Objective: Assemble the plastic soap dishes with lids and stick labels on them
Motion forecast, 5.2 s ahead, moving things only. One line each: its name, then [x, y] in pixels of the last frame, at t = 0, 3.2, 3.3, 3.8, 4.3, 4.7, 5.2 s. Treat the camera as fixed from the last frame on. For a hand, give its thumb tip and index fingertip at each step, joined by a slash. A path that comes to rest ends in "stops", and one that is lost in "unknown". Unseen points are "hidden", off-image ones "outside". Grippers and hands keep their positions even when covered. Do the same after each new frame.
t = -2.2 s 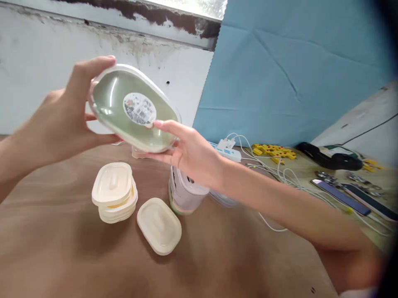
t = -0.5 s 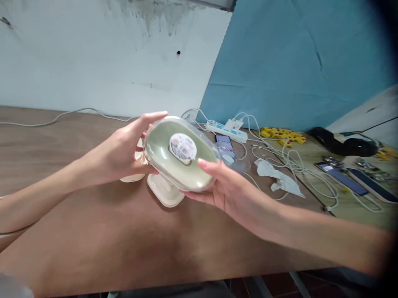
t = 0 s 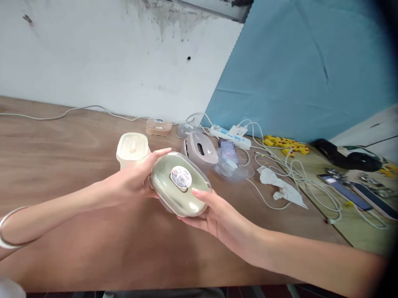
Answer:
green soap dish with labeled clear lid: [181, 184] [161, 111] [163, 106] [198, 117] [194, 124] stops
lilac slotted soap dish shell: [201, 149] [201, 149] [201, 149] [201, 149] [201, 149] [202, 148] [205, 138]
left hand: [165, 192]/[174, 149] [157, 105]/[155, 109] [160, 91]/[157, 98] [199, 102]/[197, 104] [210, 93]/[207, 92] [205, 139]/[195, 133] [202, 139]/[198, 123]
right hand: [190, 185]/[183, 181] [169, 92]/[168, 110] unknown

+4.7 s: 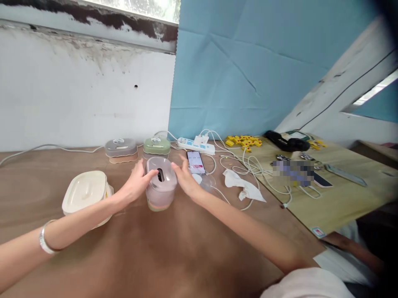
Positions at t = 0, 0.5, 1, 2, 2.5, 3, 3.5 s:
lilac slotted soap dish shell: [161, 175] [161, 165] [160, 170] [162, 171] [162, 231] [151, 248] [149, 249]
lilac slotted soap dish shell: hidden hidden hidden hidden [150, 257] [145, 272] [145, 273]
cream soap dish base: [85, 190] [85, 190] [85, 190] [105, 205] [138, 262] [150, 249] [148, 248]
left hand: [158, 170]/[153, 160] [156, 168]/[152, 151] [160, 162]/[158, 159] [107, 227]/[86, 195] [127, 270]/[142, 217] [127, 278]/[136, 216] [127, 281]/[137, 221]
right hand: [172, 163]/[177, 155] [165, 164]/[173, 152] [163, 173]/[170, 157] [154, 190]/[159, 177] [173, 260]/[164, 238] [162, 283]/[154, 254] [158, 286]/[153, 254]

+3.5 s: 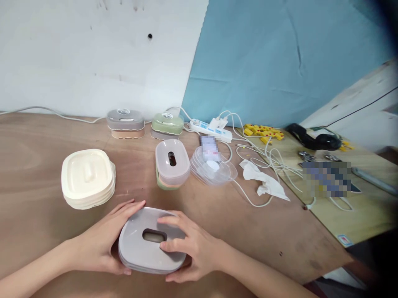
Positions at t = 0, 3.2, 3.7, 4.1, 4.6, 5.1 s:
lilac slotted soap dish shell: [154, 238] [154, 233] [159, 230] [170, 220] [186, 206] [178, 212]
lilac slotted soap dish shell: [149, 267] hidden [154, 247] [160, 240] [156, 260] [166, 273]
cream soap dish base: [154, 238] hidden hidden [159, 240] [156, 261] [167, 274]
left hand: [126, 269]/[141, 205] [132, 233]/[143, 200] [133, 253]/[141, 200] [133, 265]/[150, 208] [125, 291]/[151, 227] outside/[160, 239]

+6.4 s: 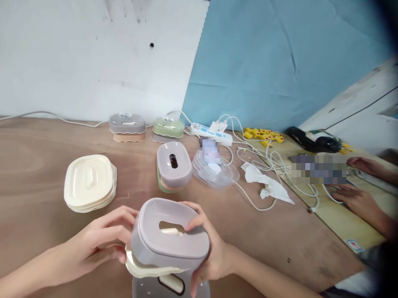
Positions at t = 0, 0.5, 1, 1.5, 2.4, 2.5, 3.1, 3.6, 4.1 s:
lilac slotted soap dish shell: [171, 233] [171, 255] [155, 236] [141, 220] [123, 222] [118, 230] [117, 229] [117, 229] [132, 267]
lilac slotted soap dish shell: [171, 286] [171, 286] [171, 286] [178, 235] [177, 238] [177, 238] [175, 235] [179, 239] [199, 213]
cream soap dish base: [171, 283] [171, 283] [171, 283] [178, 232] [177, 236] [177, 236] hidden hidden hidden
cream soap dish base: [151, 266] [193, 276] [165, 239] [145, 212] [126, 220] [120, 227] hidden hidden hidden
clear lid with label: hidden hidden hidden hidden [201, 236] [193, 227] [179, 231] [184, 239] [202, 212]
left hand: [125, 241]/[135, 255] [126, 264]/[145, 224] unknown
right hand: [188, 297]/[189, 230] [187, 263]/[190, 242] [188, 297]/[197, 216] [194, 266]/[181, 235] [228, 214]/[215, 198] [213, 211]/[202, 201] [169, 255]/[177, 208] [174, 259]/[189, 213] [213, 199]/[219, 179]

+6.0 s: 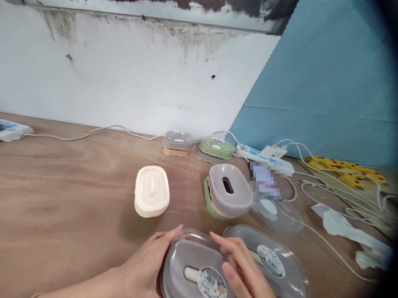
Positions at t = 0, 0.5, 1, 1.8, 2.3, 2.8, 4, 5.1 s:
lilac slotted soap dish shell: [196, 273] [196, 275] [193, 266] [194, 276] [216, 281] [215, 282] [215, 282] [216, 277]
clear lid with label: [202, 274] [200, 278] [196, 267] [197, 275] [217, 275] [213, 274] [213, 272] [215, 269]
left hand: outside/[182, 228] outside/[188, 230] outside/[181, 230] outside/[182, 232] [204, 272]/[197, 224] [195, 256]/[193, 226] [192, 259]/[201, 235] [190, 258]/[201, 229]
right hand: [218, 263]/[208, 234] outside/[194, 257] outside/[186, 268] outside/[183, 274] outside/[195, 262] [200, 297]/[193, 257] [208, 296]/[199, 267] outside/[197, 263]

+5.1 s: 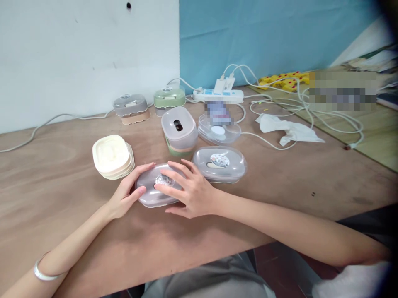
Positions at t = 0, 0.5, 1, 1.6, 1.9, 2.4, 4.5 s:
lilac slotted soap dish shell: [160, 185] [206, 174] [231, 164] [232, 168] [232, 168] [232, 168] hidden
lilac slotted soap dish shell: [179, 127] [179, 127] [179, 127] [182, 130] [182, 141] [175, 183] [179, 197]
cream soap dish base: [111, 154] [111, 154] [110, 155] [162, 182] [177, 186] [175, 183] [180, 196]
clear lid with label: [162, 182] [209, 171] [237, 160] [241, 164] [241, 164] [241, 164] hidden
clear lid with label: [219, 130] [219, 130] [219, 130] [219, 130] [219, 130] [219, 130] [210, 130]
left hand: [147, 185]/[155, 165] [154, 191]/[162, 180] [130, 173]/[130, 158] [132, 193]/[140, 197] [152, 194]/[160, 188] [155, 206]/[157, 172] [156, 213]/[160, 173]
right hand: [166, 208]/[157, 187] [212, 189]/[207, 172] [238, 162]/[238, 147] [177, 151]/[178, 142] [191, 164]/[194, 158] [192, 199]/[191, 186] [204, 166]/[191, 147]

